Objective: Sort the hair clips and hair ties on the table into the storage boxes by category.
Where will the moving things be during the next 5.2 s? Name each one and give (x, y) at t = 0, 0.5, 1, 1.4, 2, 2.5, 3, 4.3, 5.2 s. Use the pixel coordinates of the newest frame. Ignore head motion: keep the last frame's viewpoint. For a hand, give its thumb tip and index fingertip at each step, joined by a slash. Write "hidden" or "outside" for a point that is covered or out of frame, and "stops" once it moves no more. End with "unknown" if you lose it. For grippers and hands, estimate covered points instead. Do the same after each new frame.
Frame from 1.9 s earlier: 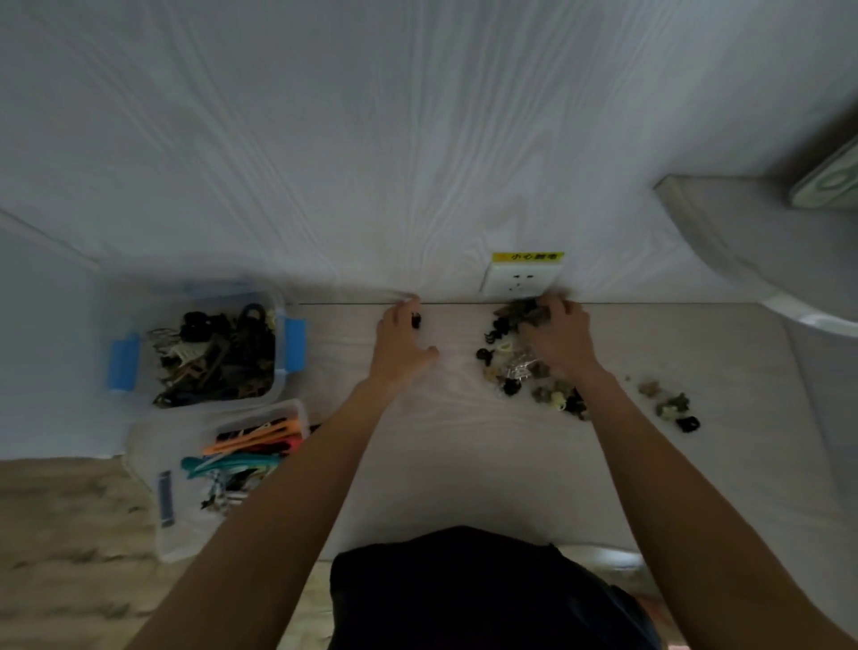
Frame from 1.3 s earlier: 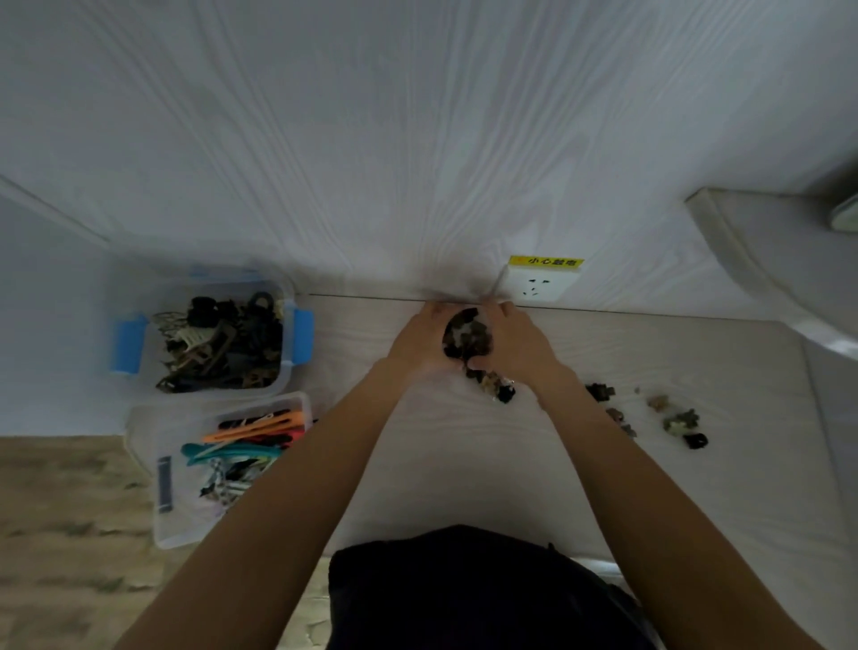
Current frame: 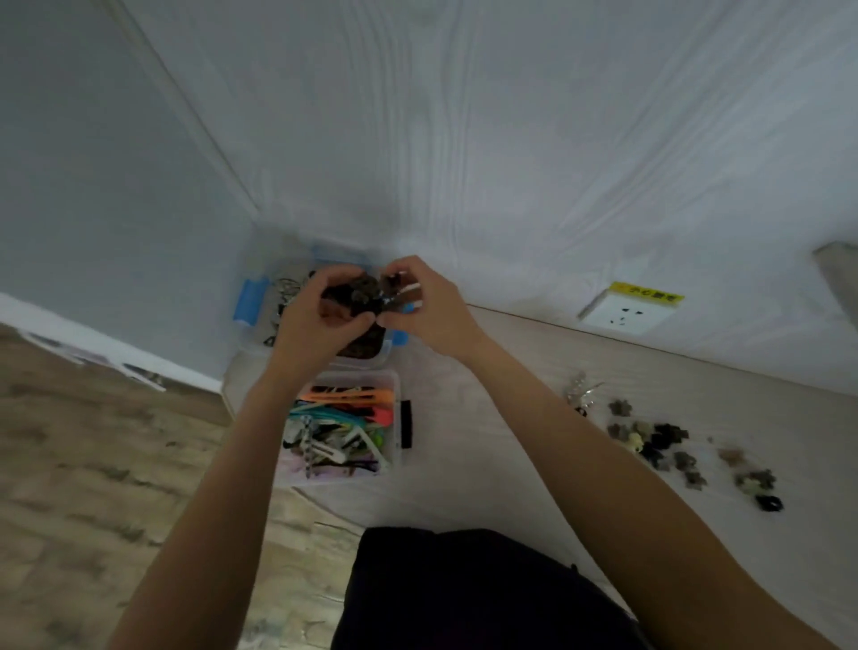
beige hair clips: (555, 420) (555, 420) (555, 420) (542, 415) (526, 387) (297, 313) hidden hidden hidden
silver and black hair clips: (582, 394) (582, 394) (582, 394) (576, 414) (593, 398) (382, 293) (305, 293) hidden hidden
bunch of black, brown and cream flower clips: (653, 442) (653, 442) (653, 442) (653, 442) (653, 442) (653, 442) (653, 442) (669, 460) (598, 446)
left hand: (370, 314)/(360, 273) (345, 288)/(338, 278) (565, 462)/(558, 376) (547, 427)/(546, 401) (541, 405)/(536, 385) (309, 330)/(297, 299) (289, 321)/(284, 297) (633, 466)/(647, 429) (588, 450)/(595, 433)
right hand: (379, 325)/(386, 283) (393, 299)/(377, 279) (591, 431)/(605, 381) (569, 421)/(568, 400) (566, 393)/(577, 384) (371, 309)/(374, 286) (347, 290)/(321, 257) (668, 499)/(704, 467) (592, 448)/(605, 434)

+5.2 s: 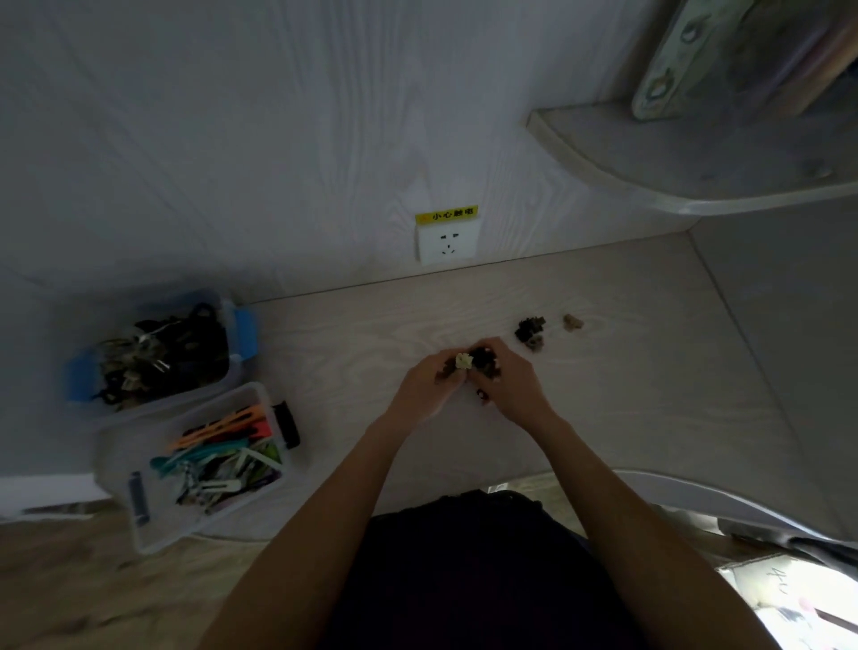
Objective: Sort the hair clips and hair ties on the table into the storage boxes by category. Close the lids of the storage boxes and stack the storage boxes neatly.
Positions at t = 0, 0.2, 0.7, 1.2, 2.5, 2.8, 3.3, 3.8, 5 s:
bunch of black, brown and cream flower clips: (471, 363) (411, 335) (190, 312) hidden hidden hidden hidden hidden hidden
small bunch of black and brown clips: (532, 331) (532, 331) (532, 331) (532, 331) (493, 360) (330, 345) (110, 350) hidden hidden
clear lid with blue handle: (145, 299) (145, 299) (145, 299) (145, 299) (145, 299) (145, 299) (145, 299) (145, 299) (83, 353)
left hand: (463, 371)/(467, 354) (395, 342)/(398, 326) (155, 322)/(166, 314) (199, 313)/(200, 299) (488, 366)/(486, 350) (329, 354)/(328, 331) (108, 358)/(102, 325) (116, 395)/(118, 366) outside
right hand: (465, 368)/(473, 351) (401, 342)/(404, 318) (180, 323)/(179, 295) (292, 324)/(274, 316) (496, 376)/(495, 348) (333, 367)/(336, 327) (139, 359)/(117, 320) (179, 376)/(182, 368) (197, 386)/(189, 371)

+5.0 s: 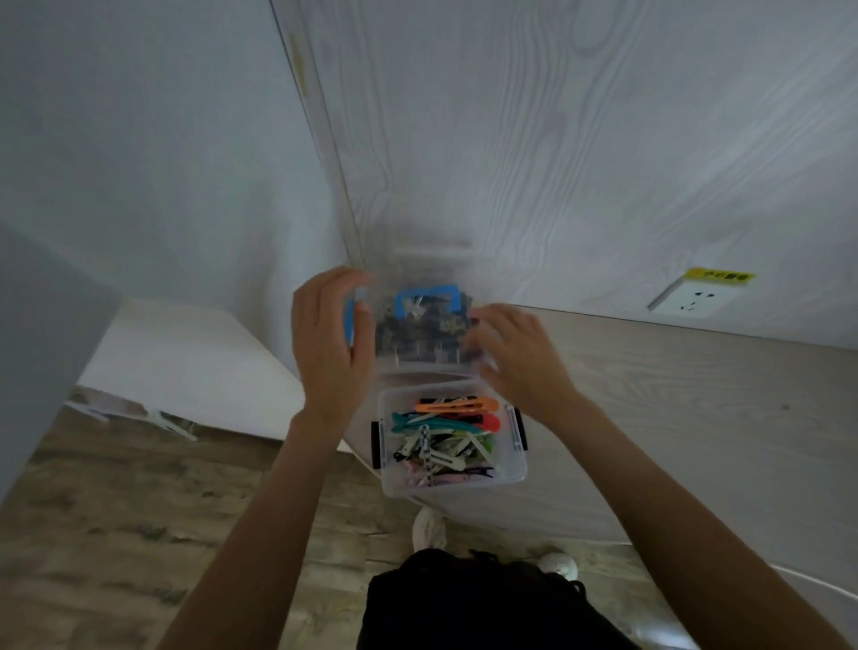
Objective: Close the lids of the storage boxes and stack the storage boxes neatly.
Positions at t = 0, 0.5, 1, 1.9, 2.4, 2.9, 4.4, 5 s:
clear lid with blue handle: (424, 302) (430, 318) (427, 320) (439, 313) stops
clear storage box with black latches: (448, 438) (448, 438) (448, 438) (448, 438) (448, 438) (387, 440) (467, 447) (478, 446)
clear lid with bear sticker: hidden hidden hidden hidden hidden (466, 463) (470, 436) (475, 437)
left hand: (357, 295)/(359, 272) (397, 310)/(383, 275) (379, 326)/(381, 292) (382, 318)/(360, 297) (399, 437)/(382, 419) (326, 432)/(324, 414) (420, 425)/(407, 409) (426, 436)/(407, 411)
right hand: (477, 358)/(474, 343) (453, 322)/(457, 300) (481, 331)/(487, 301) (501, 322)/(510, 311) (522, 412)/(506, 406) (471, 489)/(469, 406) (491, 499)/(468, 406) (528, 432)/(547, 413)

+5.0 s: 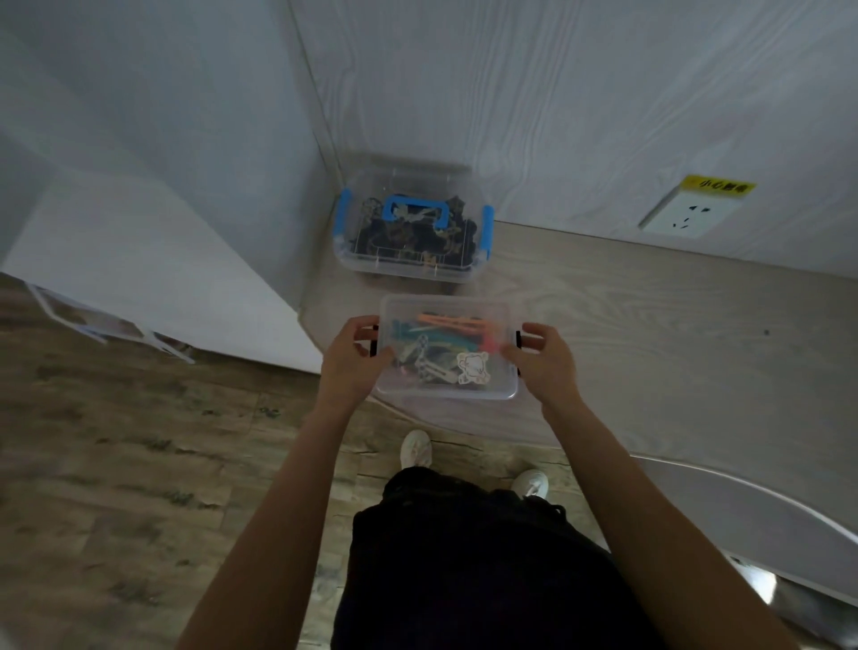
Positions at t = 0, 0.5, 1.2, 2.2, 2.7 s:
clear storage box with blue latches: (413, 233) (413, 233) (413, 233) (452, 271) (762, 379)
clear lid with blue handle: (414, 218) (414, 218) (414, 218) (453, 263) (761, 373)
clear storage box with black latches: (446, 352) (447, 352) (445, 332) (463, 215) (822, 336)
clear lid with bear sticker: (446, 346) (446, 344) (447, 312) (466, 196) (828, 317)
left hand: (396, 343)/(379, 319) (391, 345)/(384, 333) (356, 297)/(355, 273) (403, 224)/(391, 236) (716, 328)/(674, 290)
right hand: (499, 343)/(521, 327) (501, 355)/(516, 349) (523, 338)/(523, 321) (539, 239)/(539, 238) outside

